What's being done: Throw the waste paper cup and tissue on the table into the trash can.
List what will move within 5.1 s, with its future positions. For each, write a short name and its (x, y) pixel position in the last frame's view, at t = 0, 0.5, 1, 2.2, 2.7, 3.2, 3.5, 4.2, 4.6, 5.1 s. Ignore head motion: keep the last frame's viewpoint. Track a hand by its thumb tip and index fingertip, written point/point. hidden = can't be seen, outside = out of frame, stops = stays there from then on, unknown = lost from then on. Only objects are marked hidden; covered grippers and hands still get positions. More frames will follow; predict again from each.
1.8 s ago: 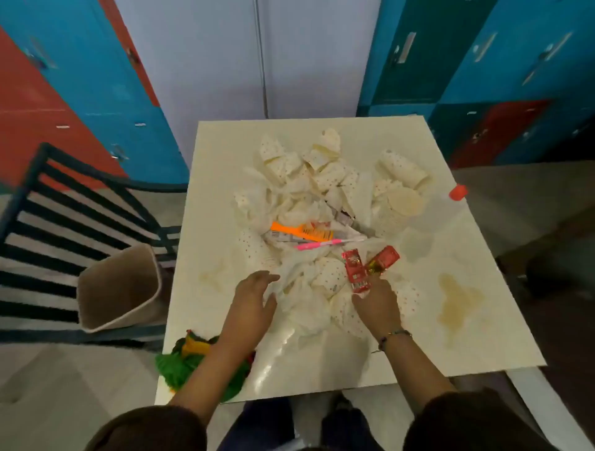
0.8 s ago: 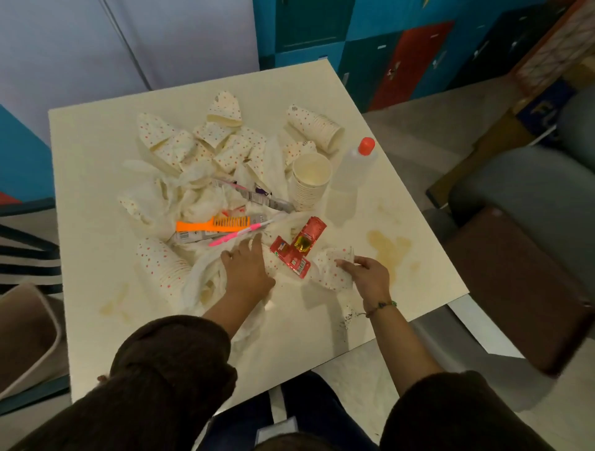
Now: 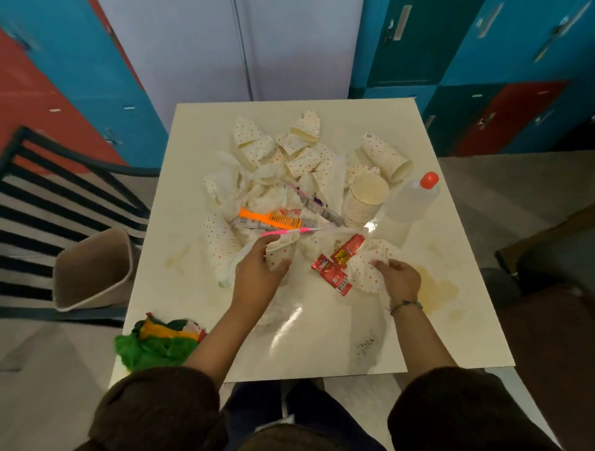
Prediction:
crushed dotted paper cup: (281, 249) (152, 259) (28, 274) hidden hidden hidden hidden hidden hidden hidden
bunch of flattened dotted paper cups: (372, 264) (235, 238) (79, 253) hidden hidden hidden hidden hidden hidden hidden
left hand: (291, 257)/(282, 234) (148, 257)/(141, 247) (7, 276)/(3, 271) (53, 250)/(57, 242) (194, 223)/(203, 215) (293, 233)/(296, 225) (298, 206)/(304, 199) (275, 189)/(282, 180) (270, 196)/(276, 188) (265, 196)/(271, 187)
right hand: (372, 261)/(380, 263) (235, 246)/(245, 237) (78, 249)/(97, 239) (100, 237)/(101, 239) (260, 228)/(261, 228) (365, 244)/(362, 243) (396, 184)/(391, 179) (353, 191)/(342, 159) (363, 171)/(351, 160) (338, 171)/(311, 163)

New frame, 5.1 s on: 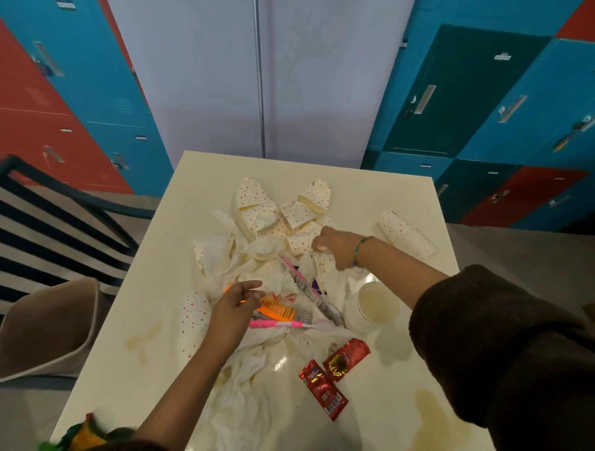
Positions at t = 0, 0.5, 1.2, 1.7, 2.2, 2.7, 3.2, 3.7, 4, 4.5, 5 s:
large crushed dotted paper cup: (327, 258) (335, 265) (321, 259) (351, 230) (370, 258) (277, 244) (136, 290) (111, 305) (89, 311) (77, 340) (77, 340)
crushed dotted paper cup: (302, 239) (302, 239) (302, 239) (278, 246) (246, 255) (201, 269) outside outside hidden hidden hidden
left hand: (254, 292)/(263, 283) (244, 299)/(253, 288) (241, 296)/(248, 286) (305, 243)/(311, 225) (301, 247)/(313, 220) (197, 273)/(186, 239) outside outside outside outside (175, 298)/(185, 280)
right hand: (344, 261)/(315, 245) (333, 257)/(323, 262) (331, 245)/(325, 243) (377, 231)/(375, 227) (401, 261)/(405, 257) (276, 254)/(277, 249) (68, 298)/(77, 290) (26, 309)/(43, 304) (6, 320)/(39, 303) (48, 306)/(46, 306) (243, 297)/(236, 293)

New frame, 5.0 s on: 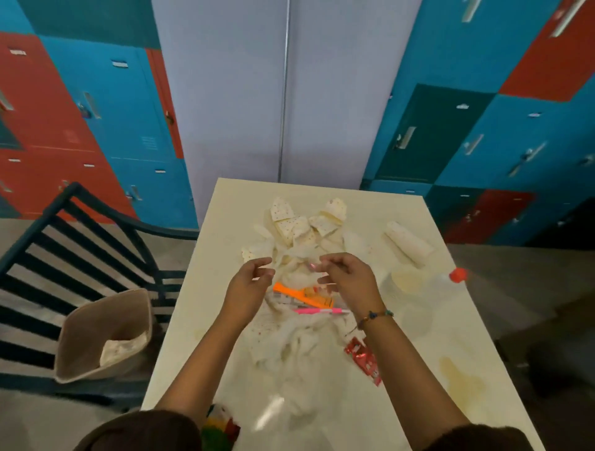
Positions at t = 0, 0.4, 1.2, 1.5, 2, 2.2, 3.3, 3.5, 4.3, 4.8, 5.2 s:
crushed dotted paper cup: (311, 239) (311, 239) (311, 239) (312, 239) (303, 218) (295, 229) (79, 354) (83, 339) hidden hidden hidden
crushed dotted paper cup: (324, 224) (324, 224) (324, 224) (317, 226) (332, 213) (342, 226) (160, 344) (141, 334) (97, 338) stops
left hand: (270, 271)/(273, 259) (320, 251)/(323, 243) (302, 241)/(305, 224) (298, 244)/(304, 235) (295, 222)/(290, 213) (286, 236)/(270, 220) (59, 361)/(52, 361) (55, 337)/(49, 343) (95, 306)/(98, 297) (150, 275)/(157, 270) (162, 276)/(168, 271)
right hand: (326, 264)/(320, 262) (383, 234)/(376, 233) (337, 237)/(320, 218) (327, 240)/(315, 224) (345, 216)/(341, 205) (355, 233)/(350, 218) (162, 335)/(169, 315) (142, 326)/(149, 308) (170, 285)/(175, 279) (240, 264)/(246, 256) (246, 270)/(260, 256)

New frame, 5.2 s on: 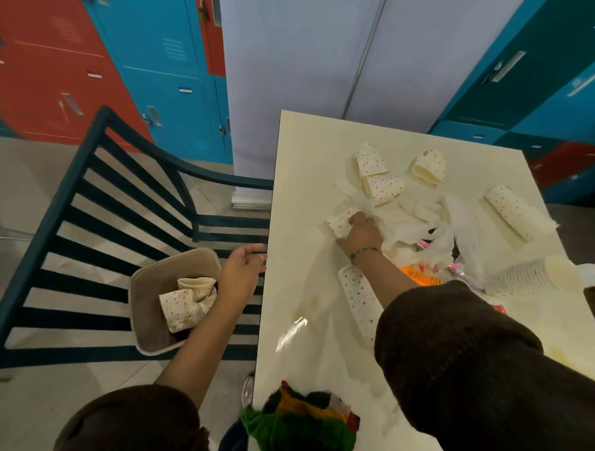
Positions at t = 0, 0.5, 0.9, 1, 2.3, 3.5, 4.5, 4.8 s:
small crumpled dotted paper cup: (342, 222) (301, 237) (196, 279) (180, 294) hidden hidden hidden hidden
squashed dotted paper cup: (370, 161) (370, 161) (370, 161) (370, 161) (370, 161) (370, 161) (402, 171) (412, 285)
squashed dotted paper cup: (429, 166) (429, 166) (429, 166) (429, 166) (429, 166) (416, 171) (479, 190) (493, 269)
left hand: (259, 252)/(264, 245) (228, 265)/(230, 254) (148, 304)/(151, 294) (141, 309)/(144, 299) (481, 278)/(483, 263) (379, 185)/(381, 176) (403, 171)/(403, 155) (409, 279)/(405, 263)
right hand: (338, 240)/(352, 223) (287, 253)/(311, 234) (187, 297)/(203, 266) (182, 306)/(191, 275) (557, 274)/(556, 271) (438, 177)/(433, 173) (504, 201)/(496, 197) (524, 284)/(535, 283)

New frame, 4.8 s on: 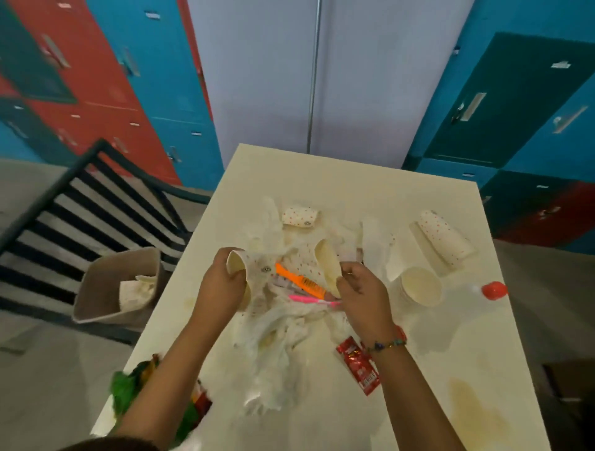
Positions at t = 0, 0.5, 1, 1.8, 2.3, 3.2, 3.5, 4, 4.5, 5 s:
squashed dotted paper cup: (249, 274) (117, 351) (57, 292) hidden hidden hidden hidden hidden hidden hidden
squashed dotted paper cup: (315, 263) (181, 333) (92, 277) hidden hidden hidden hidden hidden hidden hidden
large white tissue: (274, 323) (274, 323) (274, 323) (274, 323) (274, 323) (348, 342) (373, 363) (355, 346) (333, 348) (317, 332)
crumpled white tissue: (276, 374) (276, 374) (276, 374) (276, 374) (276, 374) (276, 374) (276, 374) (276, 374) (276, 374) (291, 371)
left hand: (242, 267)/(245, 254) (91, 344)/(94, 328) (39, 289)/(43, 280) (146, 279)/(155, 271) (223, 311)/(233, 302) (290, 319)/(303, 301) (297, 334)/(310, 307) (293, 329)/(304, 318) (275, 374)/(305, 340) (278, 375)/(278, 376)
right hand: (339, 279)/(328, 273) (203, 343)/(189, 336) (98, 281)/(104, 274) (176, 299)/(167, 294) (268, 358)/(295, 307) (381, 326)/(387, 324) (406, 353)/(409, 351) (386, 339)/(388, 339) (359, 346)/(360, 339) (336, 329)/(338, 326)

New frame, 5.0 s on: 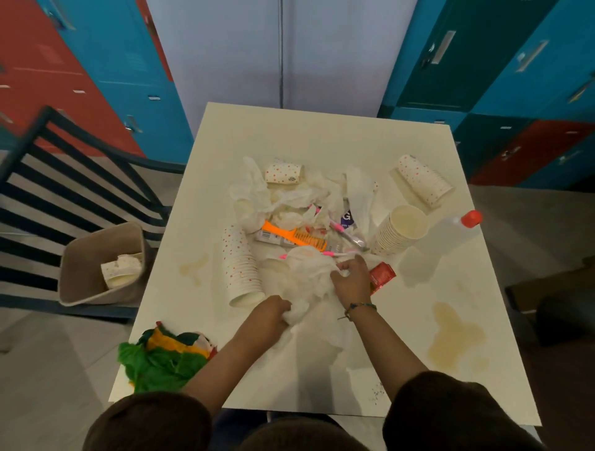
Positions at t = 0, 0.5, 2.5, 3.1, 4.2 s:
large white tissue: (316, 277) (301, 280) outside (82, 255) (110, 257)
crumpled white tissue: (297, 312) (272, 293) outside (25, 253) (71, 250)
left hand: (285, 318)/(285, 320) (273, 285)/(272, 281) outside (27, 262)/(31, 258) (270, 260)/(276, 252)
right hand: (334, 272)/(335, 269) (330, 280)/(324, 276) outside (74, 253)/(84, 256) (333, 283)/(326, 278)

